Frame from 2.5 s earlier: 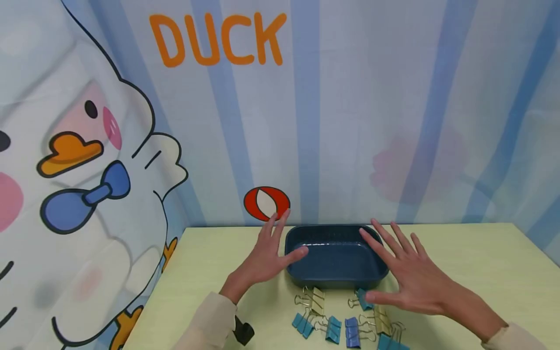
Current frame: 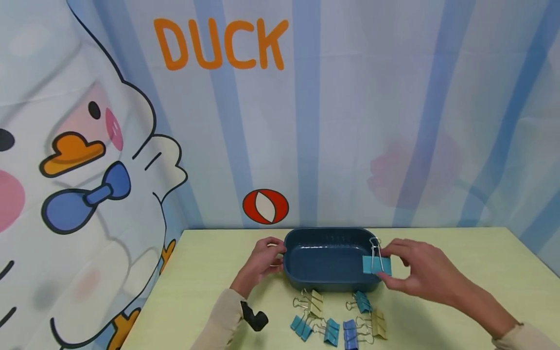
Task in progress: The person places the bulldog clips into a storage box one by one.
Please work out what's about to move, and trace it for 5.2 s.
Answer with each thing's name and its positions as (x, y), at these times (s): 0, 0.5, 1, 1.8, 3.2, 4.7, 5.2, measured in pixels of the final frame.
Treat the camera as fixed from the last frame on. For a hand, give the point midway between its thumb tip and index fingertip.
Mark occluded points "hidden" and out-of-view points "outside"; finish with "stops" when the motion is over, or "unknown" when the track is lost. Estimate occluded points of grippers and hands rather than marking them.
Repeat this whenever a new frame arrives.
teal bulldog clip: (376, 264) (349, 234) (326, 271) stops
yellow bulldog clip: (378, 324) (378, 324) (378, 324) (378, 324) (375, 278) (347, 256) (347, 256)
right hand: (370, 262) (345, 231) (348, 242) (368, 313) (363, 274) (345, 245) (357, 293)

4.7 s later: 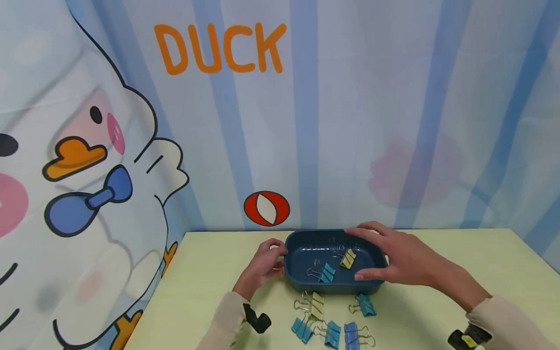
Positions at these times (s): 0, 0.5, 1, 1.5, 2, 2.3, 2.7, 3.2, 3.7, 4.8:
teal bulldog clip: (366, 305) (366, 305) (366, 306) (371, 313) (381, 311) (381, 292) (363, 241) (354, 222) (342, 273) (342, 273)
right hand: (345, 247) (358, 295) (357, 300) (359, 306) (367, 304) (368, 285) (354, 239) (348, 220) (346, 230) (345, 324)

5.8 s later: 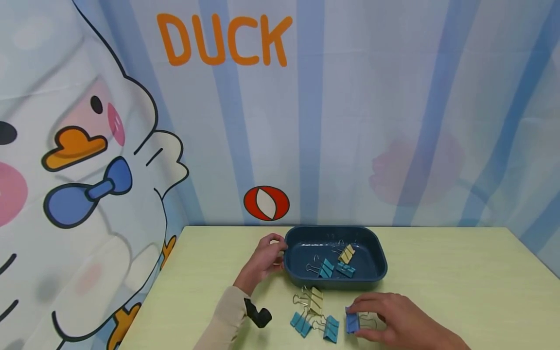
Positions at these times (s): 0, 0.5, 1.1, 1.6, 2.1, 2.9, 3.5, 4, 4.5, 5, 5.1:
blue bulldog clip: (352, 322) (350, 270) (344, 222) (336, 256) stops
teal bulldog clip: (331, 329) (331, 329) (331, 329) (331, 329) (331, 329) (334, 329) (334, 308) (332, 245) (331, 220) (332, 218) (327, 231)
right hand: (344, 311) (344, 264) (340, 221) (331, 233) (323, 298) (321, 320) (323, 301) (322, 243) (322, 220) (322, 216) (321, 214)

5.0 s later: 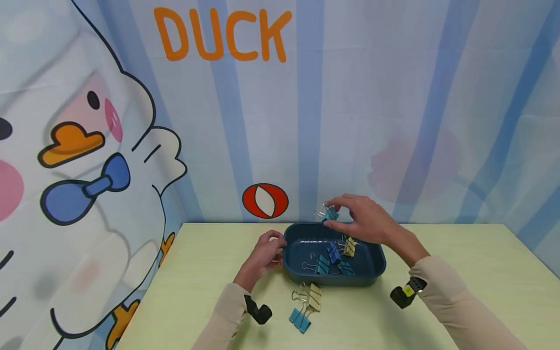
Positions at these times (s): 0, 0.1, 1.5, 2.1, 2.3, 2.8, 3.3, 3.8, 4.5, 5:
teal bulldog clip: (331, 215) (326, 228) (319, 251) stops
yellow bulldog clip: (315, 297) (315, 297) (315, 297) (314, 300) (315, 301) (321, 305) (323, 293) (331, 245) (334, 244) (344, 266)
right hand: (321, 213) (320, 212) (308, 294) (306, 291) (307, 294) (311, 298) (314, 286) (324, 241) (327, 228) (319, 255)

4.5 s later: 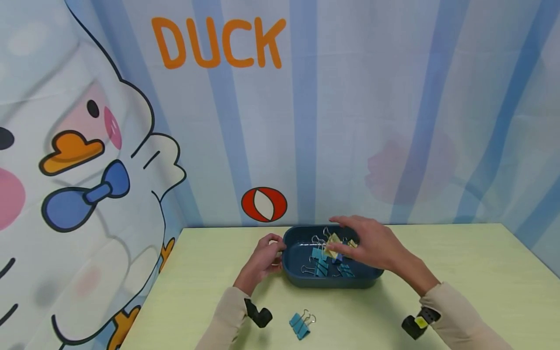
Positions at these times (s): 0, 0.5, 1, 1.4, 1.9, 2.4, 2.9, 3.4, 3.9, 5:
yellow bulldog clip: (333, 246) (343, 266) stops
pink bulldog clip: hidden hidden hidden hidden hidden hidden (328, 316) (325, 254) (329, 235) (327, 270)
right hand: (325, 230) (317, 257) (321, 330) outside unknown

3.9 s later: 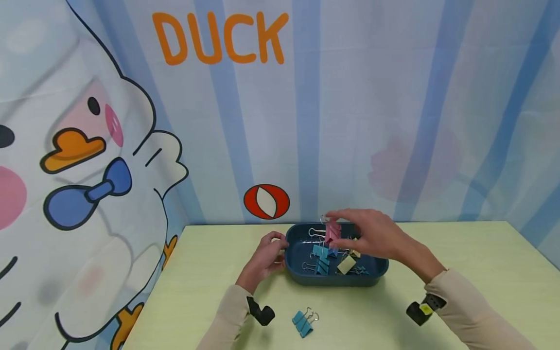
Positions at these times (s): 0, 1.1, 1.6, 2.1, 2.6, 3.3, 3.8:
pink bulldog clip: (333, 233) (330, 269) stops
teal bulldog clip: (302, 324) (302, 324) (304, 326) (304, 328) (305, 287) (339, 218) (340, 224)
right hand: (324, 227) (301, 311) (302, 316) (302, 317) (304, 282) (335, 217) (336, 212)

